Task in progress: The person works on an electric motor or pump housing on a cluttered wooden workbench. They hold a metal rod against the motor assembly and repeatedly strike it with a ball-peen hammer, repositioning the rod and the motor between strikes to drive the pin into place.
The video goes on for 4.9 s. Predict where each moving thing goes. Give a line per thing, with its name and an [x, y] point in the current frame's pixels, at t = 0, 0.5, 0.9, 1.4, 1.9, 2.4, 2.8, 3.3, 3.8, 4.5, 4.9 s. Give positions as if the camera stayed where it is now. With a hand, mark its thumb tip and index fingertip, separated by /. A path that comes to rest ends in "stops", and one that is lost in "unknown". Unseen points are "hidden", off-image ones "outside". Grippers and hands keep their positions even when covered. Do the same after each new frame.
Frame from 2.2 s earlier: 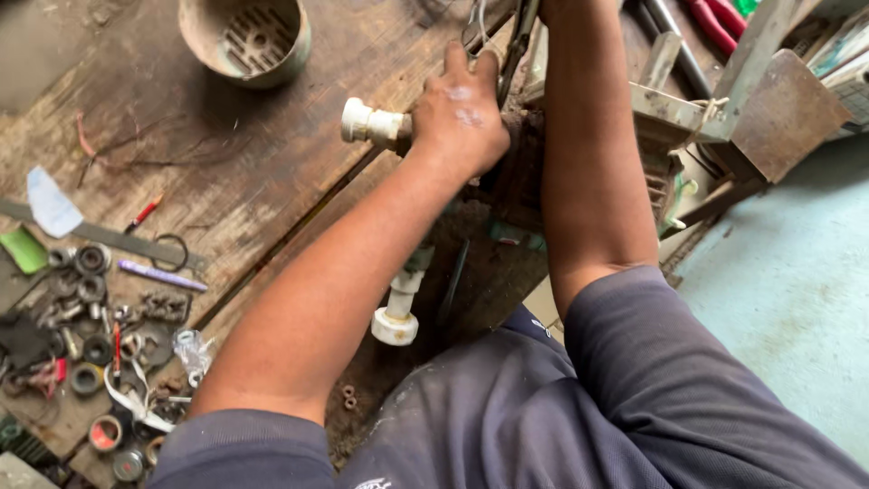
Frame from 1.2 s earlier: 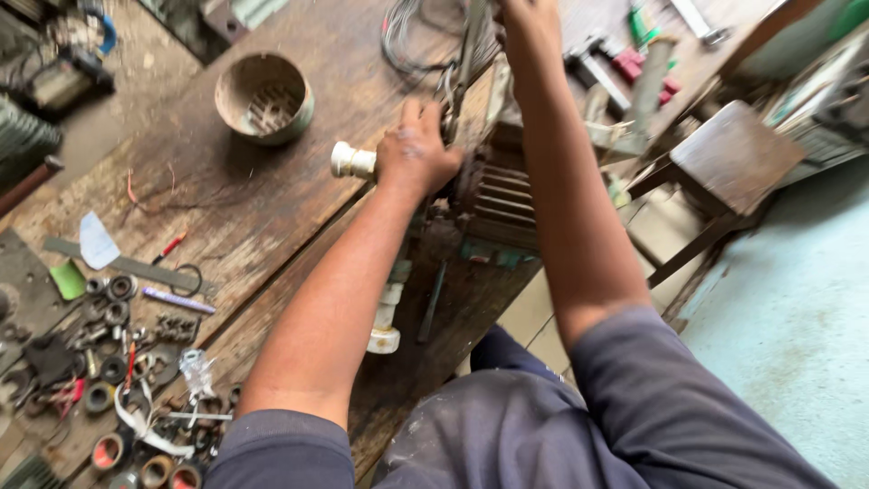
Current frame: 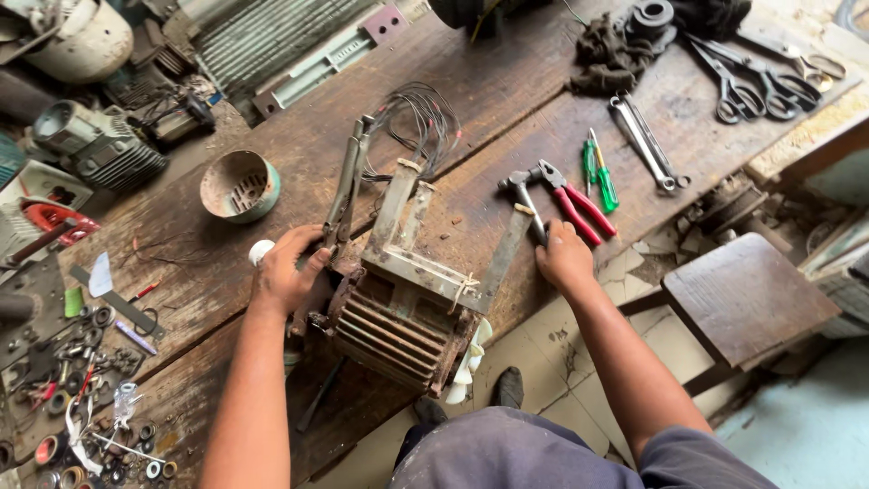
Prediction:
ball-peen hammer: [531, 211] [588, 208] [541, 185] [452, 179] [461, 146] [464, 152] [473, 154] [461, 155] [461, 159] [457, 147] [461, 149]
steel locking pliers: [348, 190] [357, 190] [360, 192] [345, 198] [351, 194] [372, 207] [385, 195] [382, 200] [384, 194] stops
left hand: [337, 245]/[325, 224] [339, 212]/[331, 243] [338, 228]/[328, 244] [319, 221]/[313, 227] [311, 196]/[316, 234] [342, 190]/[336, 246] [390, 198]/[397, 213] [383, 229]/[383, 230] [385, 224]/[384, 224] stops
right hand: [530, 238]/[544, 216] [574, 220]/[564, 220] [543, 200]/[539, 209] [454, 189]/[450, 192] [473, 153]/[454, 147] [472, 162]/[457, 151] [478, 167]/[466, 157] [467, 169]/[457, 159] [473, 168]/[456, 155] [464, 160]/[445, 148] [470, 159]/[458, 153]

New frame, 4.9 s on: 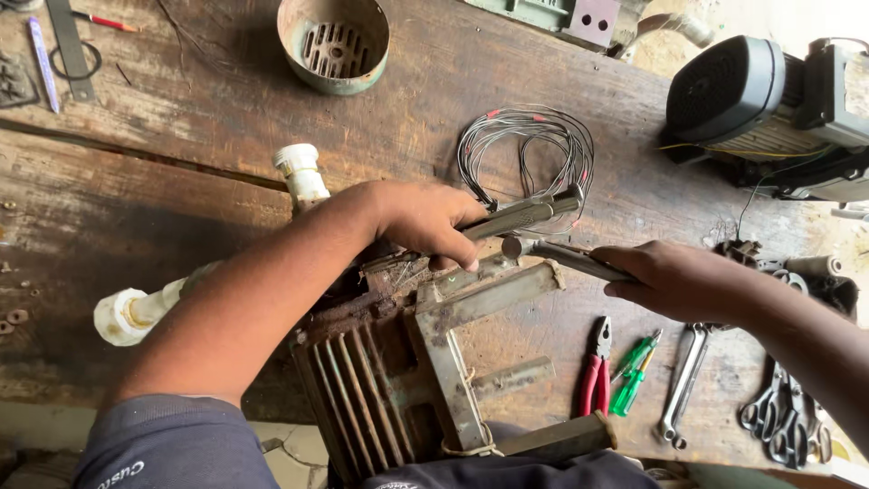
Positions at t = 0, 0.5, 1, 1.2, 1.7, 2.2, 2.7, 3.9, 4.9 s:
ball-peen hammer: [592, 265] [598, 254] [597, 251] [594, 250] [604, 252] [605, 246] [645, 244] [622, 293] [609, 237]
steel locking pliers: [494, 224] [498, 219] [499, 217] [499, 216] [497, 217] [499, 217] [494, 218] [475, 228] [477, 244]
left hand: [471, 267]/[461, 255] [468, 259]/[463, 251] [471, 262]/[462, 252] [469, 259]/[461, 253] [466, 260]/[460, 255] [471, 260]/[466, 256] [467, 265]/[465, 253] [466, 271]/[469, 255] [441, 282]/[452, 267]
right hand: [596, 292]/[580, 259] [602, 279]/[590, 244] [603, 277]/[592, 240] [601, 277]/[591, 239] [609, 279]/[595, 240] [614, 273]/[599, 233] [653, 284]/[658, 251] [607, 313]/[615, 290] [616, 253]/[644, 262]

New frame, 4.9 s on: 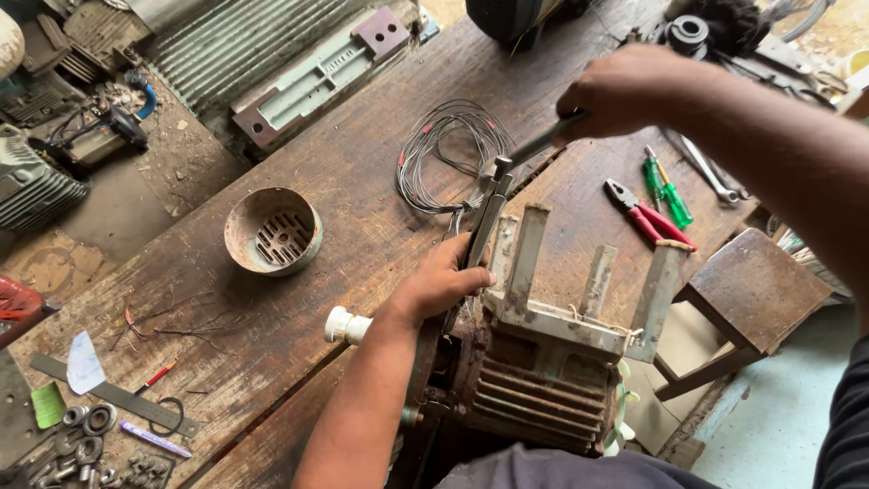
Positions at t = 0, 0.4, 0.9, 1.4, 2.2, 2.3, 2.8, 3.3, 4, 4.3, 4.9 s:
ball-peen hammer: [545, 140] [538, 154] [545, 148] [543, 139] [548, 155] [547, 153] [640, 103] [733, 201] [696, 272] [626, 189] [595, 182]
steel locking pliers: [482, 234] [481, 239] [483, 240] [483, 237] [487, 244] [489, 240] [503, 229] [525, 217] [536, 211] [512, 231] [507, 243]
left hand: [490, 278]/[485, 263] [488, 283]/[484, 263] [490, 284]/[490, 259] [488, 284]/[485, 261] [489, 294]/[495, 246] [491, 290]/[494, 253] [506, 281]/[509, 225] [524, 266]/[525, 228] [529, 272]/[522, 222] [508, 285]/[513, 235] [503, 300]/[499, 240]
right hand: [558, 145]/[580, 128] [556, 156]/[562, 142] [575, 147]/[592, 129] [568, 139]/[593, 121] [574, 156]/[591, 142] [571, 155]/[589, 135] [626, 131]/[652, 118] [742, 215]/[748, 233] [709, 290]/[702, 291] [644, 210]/[647, 211] [611, 203]/[609, 201]

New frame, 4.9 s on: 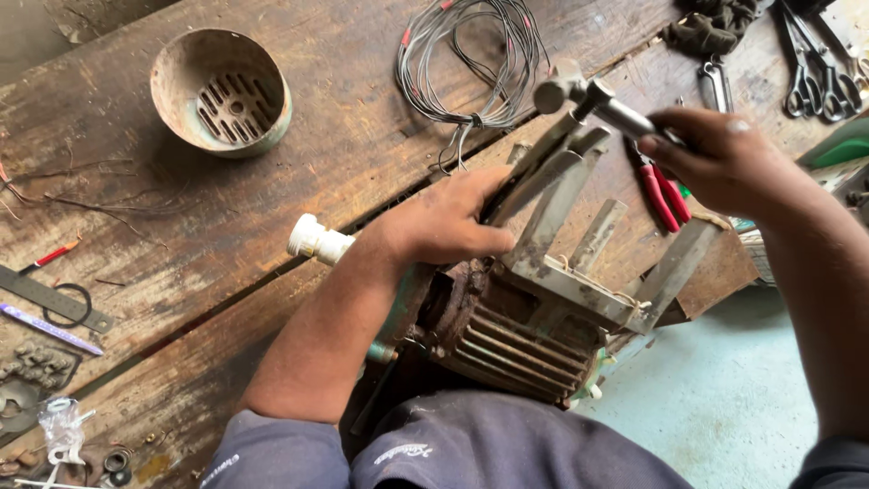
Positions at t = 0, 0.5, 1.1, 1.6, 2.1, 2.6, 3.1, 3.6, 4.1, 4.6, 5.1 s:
ball-peen hammer: [638, 126] [668, 132] [675, 157] [673, 175] [680, 172] [668, 170] [665, 173] [671, 159] [654, 162] [646, 164] [643, 157]
steel locking pliers: [523, 177] [559, 171] [564, 172] [561, 173] [564, 175] [565, 171] [566, 171] [567, 174] [554, 177] [552, 179] [548, 181]
left hand: [504, 241]/[511, 170] [529, 241]/[540, 177] [533, 238]/[546, 177] [526, 238]/[541, 194] [530, 239]/[548, 188] [522, 242]/[542, 182] [523, 240]/[543, 181] [521, 245]/[544, 193] [517, 248]/[539, 182] [514, 241]/[536, 173] [512, 244]/[534, 190]
right hand: [651, 156]/[642, 153] [684, 158]/[672, 154] [689, 182]/[673, 171] [687, 192]/[676, 186] [690, 198]/[678, 179] [677, 199]/[667, 177] [673, 201]/[663, 179] [675, 185]/[663, 174] [657, 185]/[651, 165] [651, 184]/[643, 154] [656, 179]/[651, 155]

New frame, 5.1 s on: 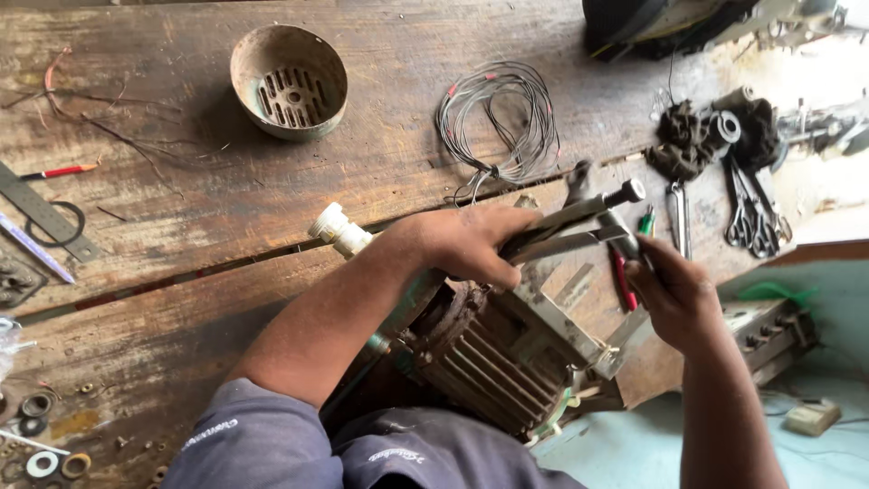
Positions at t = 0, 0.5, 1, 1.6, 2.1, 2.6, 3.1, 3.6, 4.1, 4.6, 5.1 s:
ball-peen hammer: [622, 239] [624, 237] [634, 237] [648, 222] [653, 217] [650, 218] [660, 229] [645, 224] [657, 216] [660, 231] [749, 285]
steel locking pliers: [553, 231] [555, 235] [556, 242] [554, 242] [550, 245] [554, 250] [554, 254] [546, 257] [549, 261] [535, 267] [503, 260]
left hand: [513, 276]/[537, 237] [512, 276]/[539, 236] [512, 283]/[528, 251] [510, 284]/[526, 257] [508, 287]/[539, 252] [507, 291]/[538, 257] [507, 294]/[539, 262] [505, 293]/[541, 250] [506, 294]/[538, 258] [500, 297]/[531, 266] [487, 287]/[509, 244]
right hand: [630, 259]/[628, 239] [632, 250]/[634, 229] [647, 256]/[646, 240] [651, 247]/[648, 243] [649, 250]/[642, 236] [646, 247]/[642, 235] [650, 260]/[647, 245] [643, 253]/[642, 250] [650, 248]/[647, 224] [646, 256]/[640, 247] [734, 299]/[731, 281]

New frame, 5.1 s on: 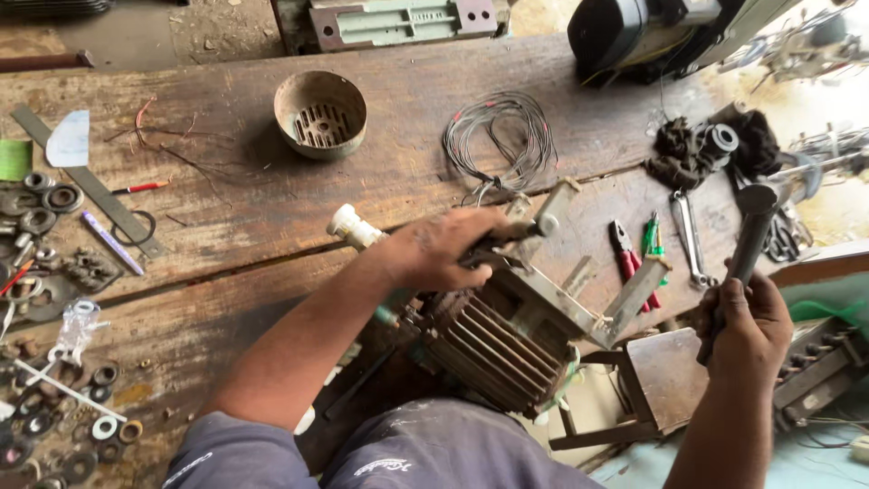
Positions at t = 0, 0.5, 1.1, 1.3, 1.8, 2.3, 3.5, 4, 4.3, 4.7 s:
ball-peen hammer: [740, 265] [626, 277] [593, 262] [590, 262] [615, 273] stops
steel locking pliers: [497, 244] [496, 222] [524, 212] [498, 215] [519, 211] [516, 204] [509, 178] [603, 130] [675, 90] [845, 134]
left hand: [484, 269]/[503, 230] [530, 237]/[507, 212] [512, 193]/[502, 183] [453, 172]/[480, 187] [538, 217]/[509, 201] [524, 199]/[492, 164] [513, 186]/[483, 183] [600, 167]/[566, 132] [738, 118]/[672, 54] [786, 159]/[766, 69]
right hand: [731, 282]/[727, 266] [617, 286]/[617, 276] [592, 284]/[596, 253] [591, 293]/[595, 259] [662, 238]/[676, 204] [588, 198]/[505, 221] [530, 138]/[524, 129] [632, 41]/[611, 54] unknown

